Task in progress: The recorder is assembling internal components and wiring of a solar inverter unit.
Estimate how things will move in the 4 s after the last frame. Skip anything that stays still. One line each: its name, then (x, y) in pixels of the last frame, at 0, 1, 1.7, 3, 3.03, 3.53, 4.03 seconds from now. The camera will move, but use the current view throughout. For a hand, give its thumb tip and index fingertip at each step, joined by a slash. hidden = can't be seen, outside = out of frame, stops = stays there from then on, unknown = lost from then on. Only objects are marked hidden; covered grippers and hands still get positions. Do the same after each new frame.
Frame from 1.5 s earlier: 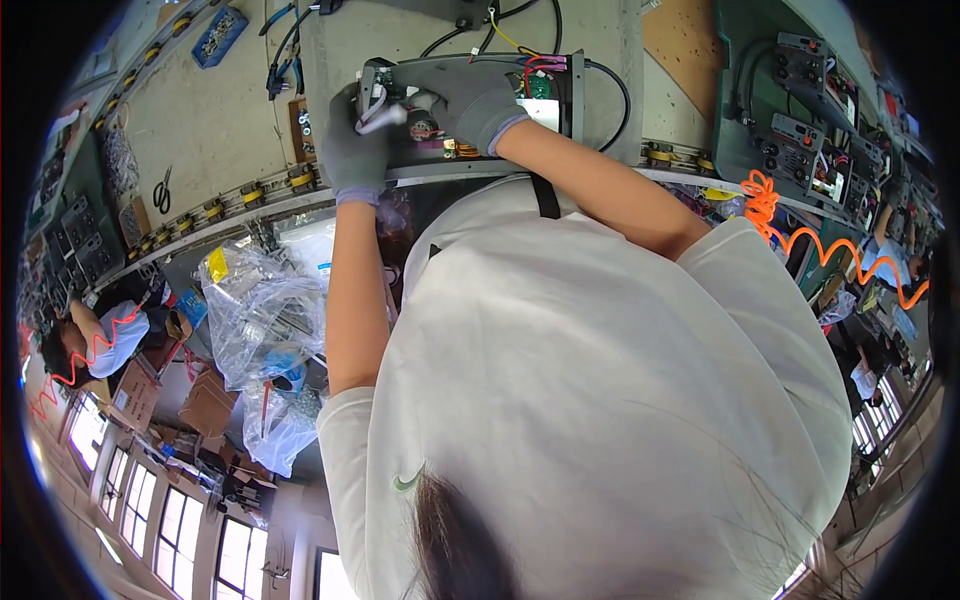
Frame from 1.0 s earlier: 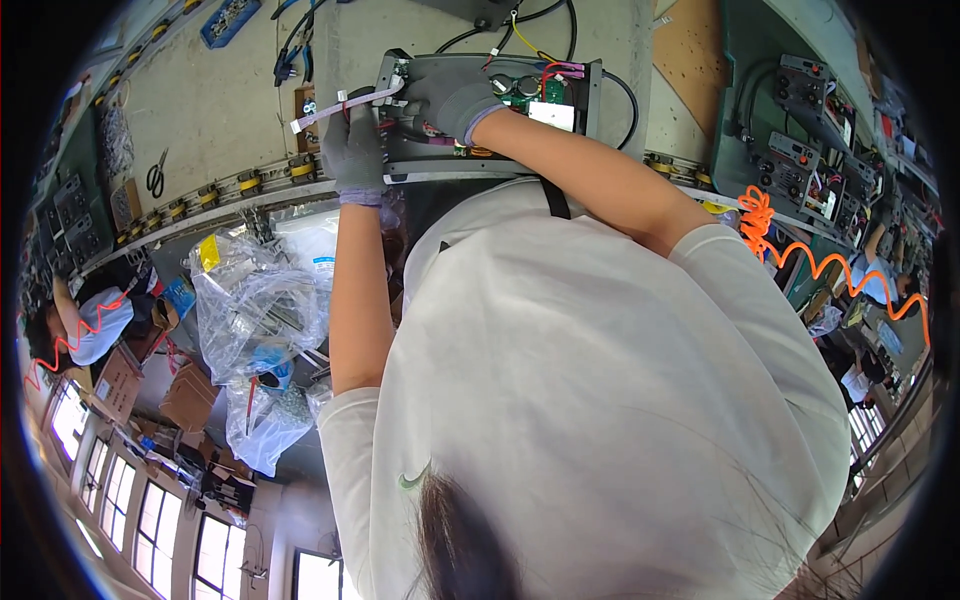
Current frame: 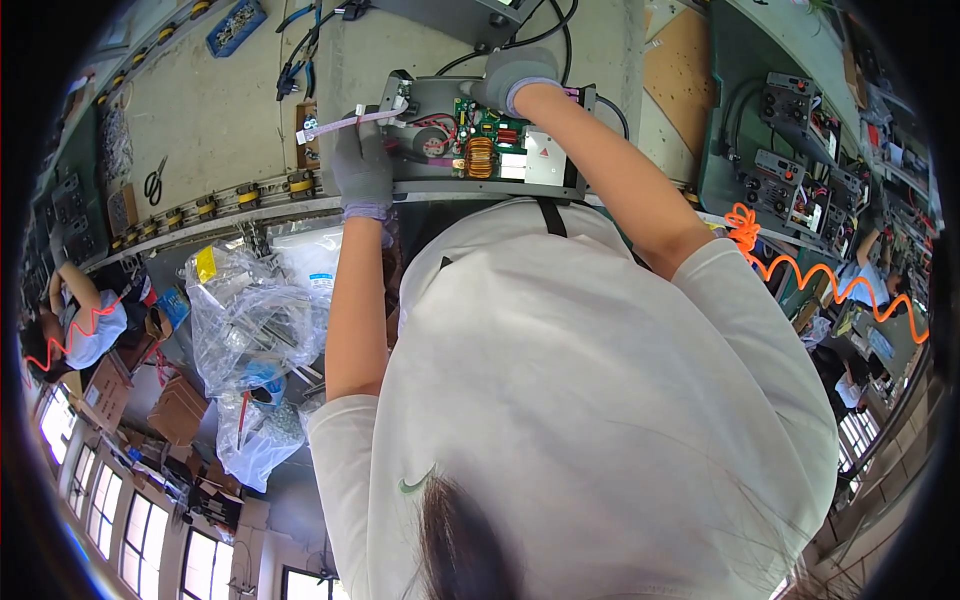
white flat ribbon cable: (353, 122) (373, 148) (381, 148) (392, 119) (393, 119) (399, 122) (401, 122)
thin black wire with white connector: (435, 81) (428, 128) (414, 143) hidden hidden hidden hidden
left hand: (368, 118)/(368, 121) (381, 153)/(384, 139) (384, 159)/(358, 146) (336, 119)/(357, 114) (339, 121)/(358, 115) (369, 119)/(370, 103) (379, 123)/(371, 103)
right hand: (469, 84)/(497, 80) (419, 144)/(410, 119) (407, 149)/(400, 138) (425, 99)/(430, 89) (425, 99)/(430, 90) (424, 95)/(425, 90) (418, 96)/(418, 90)

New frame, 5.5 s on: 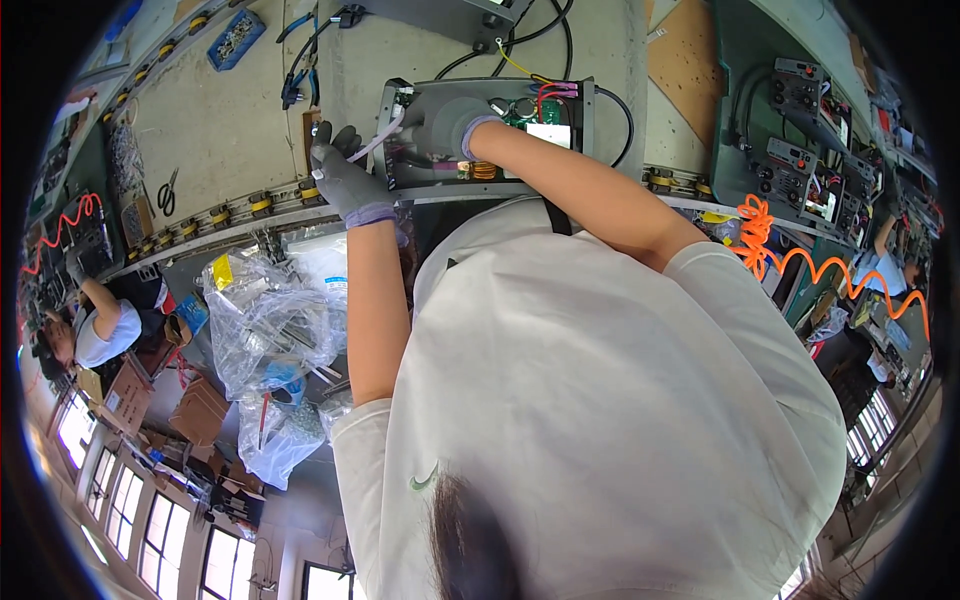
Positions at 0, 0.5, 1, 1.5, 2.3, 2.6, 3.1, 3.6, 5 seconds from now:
white flat ribbon cable: (377, 139) (377, 139) (377, 139) (377, 139) (377, 139) (377, 139) (377, 139) (412, 126) (407, 132)
left hand: (313, 148)/(326, 126) (299, 166)/(319, 131) (298, 154)/(339, 115) (299, 158)/(335, 120) (302, 147)/(344, 114) (292, 157)/(332, 117) (297, 160)/(334, 122) (432, 114)/(416, 94) (377, 122)/(365, 108)
right hand: (412, 135)/(406, 126) (409, 136)/(404, 130) (400, 138)/(402, 130) (401, 138)/(403, 133) (393, 137)/(399, 135) (413, 111)/(413, 106) (457, 85)/(448, 79) (437, 106)/(428, 91) (420, 96)/(416, 87)

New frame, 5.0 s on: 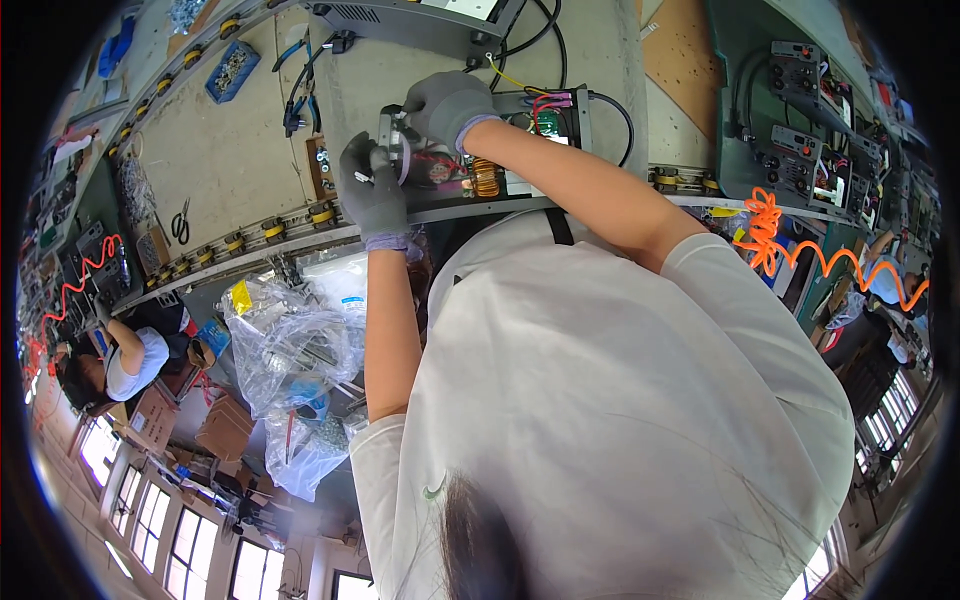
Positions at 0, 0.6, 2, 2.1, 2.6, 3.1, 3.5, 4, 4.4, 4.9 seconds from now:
white flat ribbon cable: (405, 157) (407, 156) (407, 157) (408, 156) (408, 158) (425, 143) (461, 142) (450, 142) (442, 137) hidden
left hand: (375, 150)/(362, 136) (382, 145)/(371, 132) (377, 146)/(374, 133) (377, 146)/(375, 133) (377, 148)/(372, 133) (439, 142)/(414, 122) (449, 148)/(442, 137) (412, 111)/(391, 87) (454, 135)/(444, 129) (455, 161)/(446, 145)
right hand: (414, 119)/(410, 111) (409, 117)/(409, 110) (409, 108)/(384, 108) (412, 110)/(385, 108) (408, 122)/(381, 112) (438, 127)/(434, 115) (464, 136)/(461, 126) (498, 129)/(478, 108) (478, 119)/(465, 97) (470, 200)/(465, 172)

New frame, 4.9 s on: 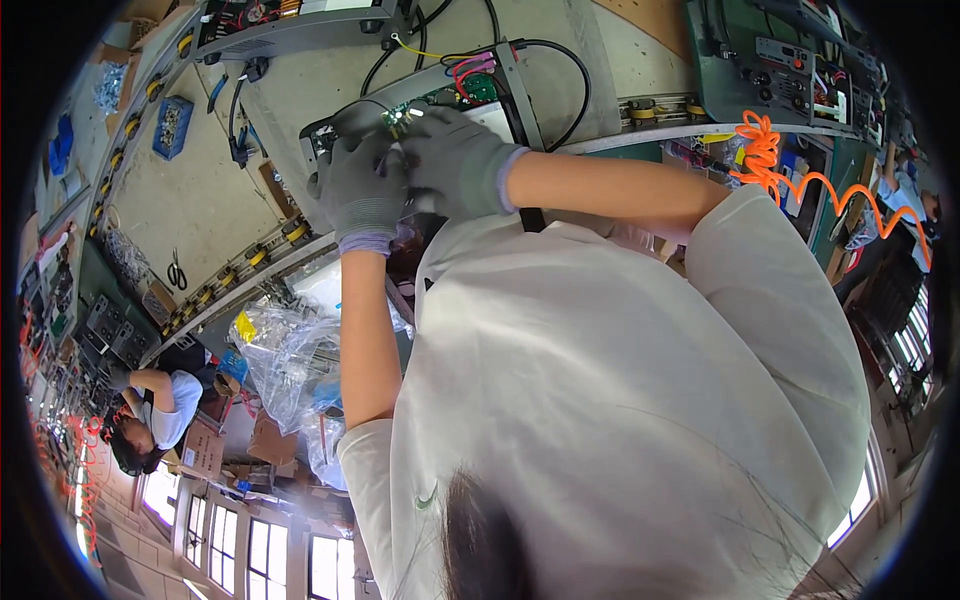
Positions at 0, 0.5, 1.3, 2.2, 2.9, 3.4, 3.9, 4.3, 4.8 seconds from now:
left hand: (394, 153)/(382, 138) (388, 158)/(377, 146) (386, 159)/(376, 153) (381, 166)/(369, 163) (384, 168)/(374, 161) (384, 165)/(371, 166) (383, 163)/(372, 160) (392, 159)/(375, 151) (320, 192)/(282, 197)
right hand: (419, 189)/(409, 160) (468, 113)/(453, 97) (465, 114)/(450, 99) (461, 118)/(446, 100) (460, 119)/(445, 101) (461, 116)/(447, 101) (457, 118)/(449, 105) (493, 85)/(489, 46) (559, 84)/(570, 56)

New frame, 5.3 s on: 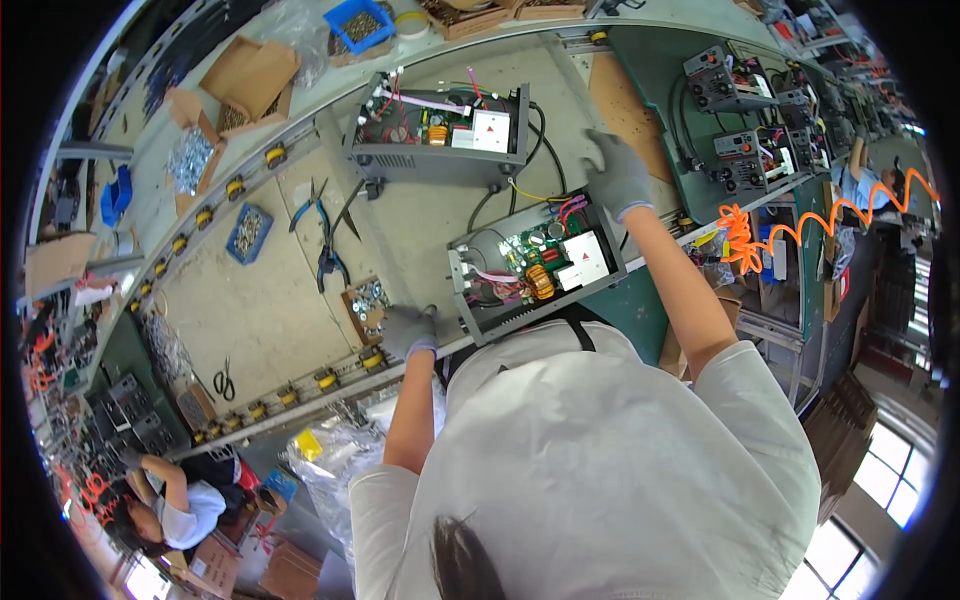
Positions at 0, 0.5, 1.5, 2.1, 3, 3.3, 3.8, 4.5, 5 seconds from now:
open gray inverter chassis: (438, 130) (455, 134) (455, 183) stops
red wires with pink terminals: (474, 84) (474, 84) (489, 125) (489, 132) stops
left hand: (429, 311)/(393, 314) (399, 217)/(371, 198) (475, 136)/(462, 121) (476, 141)/(477, 123) (471, 140)/(478, 104) (475, 139)/(480, 107) (470, 138)/(479, 107) (484, 139)/(484, 123) (473, 137)/(474, 125)
right hand: (584, 166)/(585, 142) (464, 190)/(447, 178) (521, 158)/(501, 152) (503, 135)/(502, 129) (503, 146)/(506, 140) (499, 141)/(502, 135) (502, 144)/(504, 138) (501, 132)/(502, 127) (494, 134)/(497, 126)

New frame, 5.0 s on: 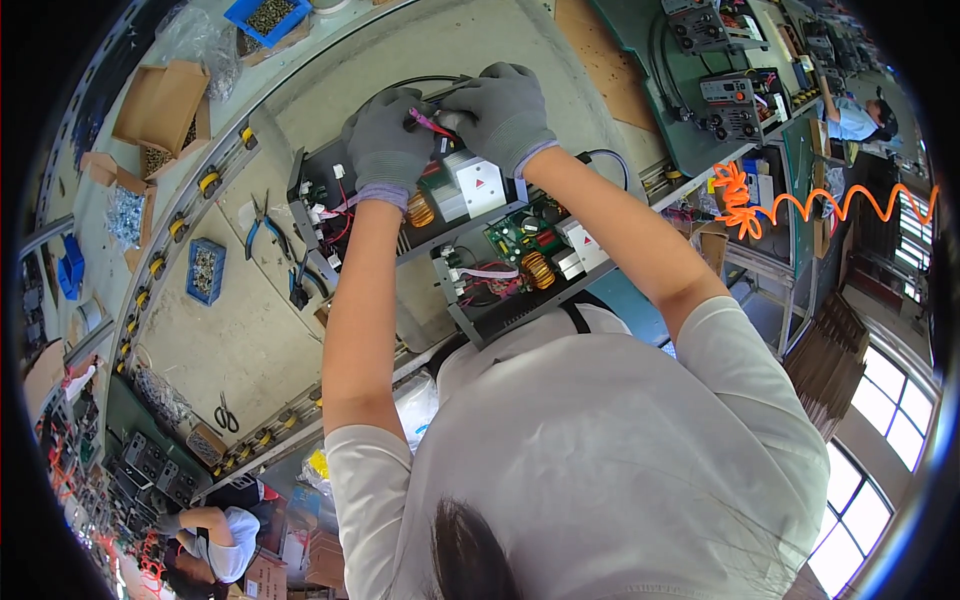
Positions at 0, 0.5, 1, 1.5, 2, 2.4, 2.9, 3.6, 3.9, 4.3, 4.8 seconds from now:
open gray inverter chassis: (408, 187) (408, 187) (408, 187) (386, 149) (389, 164) (386, 169) (386, 168) (385, 161) (385, 161) (384, 172) (386, 170)
red wires with pink terminals: (430, 124) (430, 124) (430, 124) (430, 124) (430, 124) (430, 124) (430, 124) (403, 96) hidden hidden hidden
yellow-green ground wire: (435, 102) (433, 104) (419, 109) (420, 77) (390, 84) (397, 87) (405, 90) hidden hidden hidden hidden
left hand: (420, 120)/(420, 104) (420, 119)/(413, 75) (416, 121)/(410, 73) (397, 91)/(389, 80) (361, 97)/(356, 88) (360, 93)/(361, 92) (363, 120)/(352, 104) (413, 66)/(410, 58) (414, 91)/(412, 87) (422, 85)/(422, 80) (436, 84)/(430, 81)
right hand: (446, 116)/(448, 103) (458, 123)/(460, 120) (451, 118)/(452, 114) (466, 90)/(464, 61) (428, 79)/(413, 54) (393, 89)/(388, 84) (441, 81)/(446, 71) (449, 89)/(453, 81) (461, 84)/(465, 78) stops

